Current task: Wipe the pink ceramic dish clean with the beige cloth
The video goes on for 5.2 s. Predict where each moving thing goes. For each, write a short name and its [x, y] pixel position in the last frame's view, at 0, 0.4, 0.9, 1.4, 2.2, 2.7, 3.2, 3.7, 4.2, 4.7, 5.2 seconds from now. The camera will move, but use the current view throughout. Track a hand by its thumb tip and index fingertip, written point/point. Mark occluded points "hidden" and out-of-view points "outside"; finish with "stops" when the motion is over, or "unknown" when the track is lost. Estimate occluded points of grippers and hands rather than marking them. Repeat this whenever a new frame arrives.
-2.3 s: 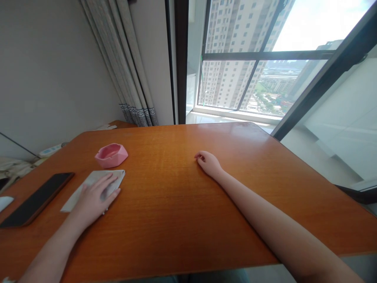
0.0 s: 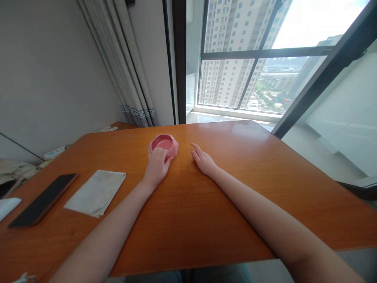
pink ceramic dish: [163, 146] [178, 154] [180, 157] [180, 158] [180, 158] [178, 155] [174, 152] [173, 151] [175, 148] stops
beige cloth: [97, 193] [97, 193] [97, 193] [118, 196] [202, 143] [186, 159] stops
left hand: [170, 157]/[168, 156] [181, 166]/[182, 163] [147, 158]/[150, 153] [116, 178]/[109, 179] [163, 150]/[161, 150] [175, 155]/[174, 150] [171, 158]/[168, 146] [170, 157]/[163, 146] [171, 155]/[161, 142] [173, 155]/[167, 141] [173, 157]/[167, 146]
right hand: [192, 153]/[190, 146] [183, 166]/[183, 148] [183, 172]/[183, 160] [185, 163]/[185, 160] [199, 138]/[198, 138] [186, 169]/[184, 162] [186, 163]/[185, 163] [184, 163]/[182, 165] [184, 161]/[183, 163] [187, 160]/[186, 161] [187, 160]/[184, 160]

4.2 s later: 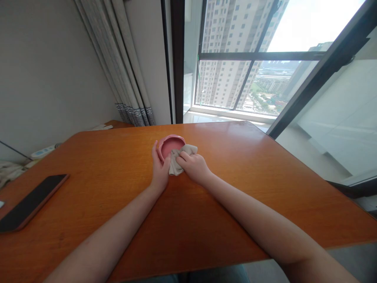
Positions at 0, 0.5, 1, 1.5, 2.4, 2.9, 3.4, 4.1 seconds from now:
left hand: [168, 155]/[157, 142] [169, 155]/[163, 141] [169, 157]/[164, 146] [166, 158]/[160, 143] [173, 158]/[162, 143] [171, 160]/[163, 142] [166, 158]/[163, 145] [168, 158]/[167, 149]

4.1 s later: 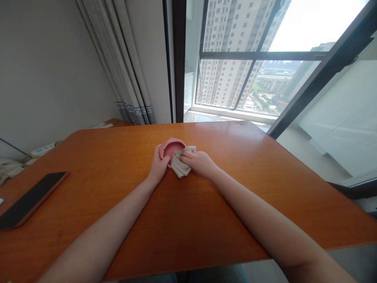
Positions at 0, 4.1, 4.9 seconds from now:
right hand: [185, 161]/[183, 161] [179, 164]/[178, 159] [177, 164]/[176, 161]

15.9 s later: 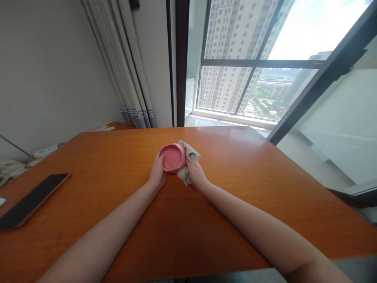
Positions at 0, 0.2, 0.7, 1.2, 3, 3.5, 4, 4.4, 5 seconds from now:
pink ceramic dish: [173, 158] [180, 162] [177, 159] [171, 156] [237, 149] stops
beige cloth: [188, 161] [194, 152] [190, 160] [186, 169] [186, 168] [186, 168] [172, 160] [186, 163] [183, 166]
left hand: [166, 154]/[166, 150] [171, 156]/[171, 155] [170, 156]/[170, 152] [160, 153]/[161, 149] [188, 181]/[189, 176] [181, 164]/[179, 164] [153, 156]/[149, 155] [170, 162]/[172, 156] [172, 164]/[169, 157]
right hand: [185, 155]/[184, 149] [192, 151]/[189, 148] unknown

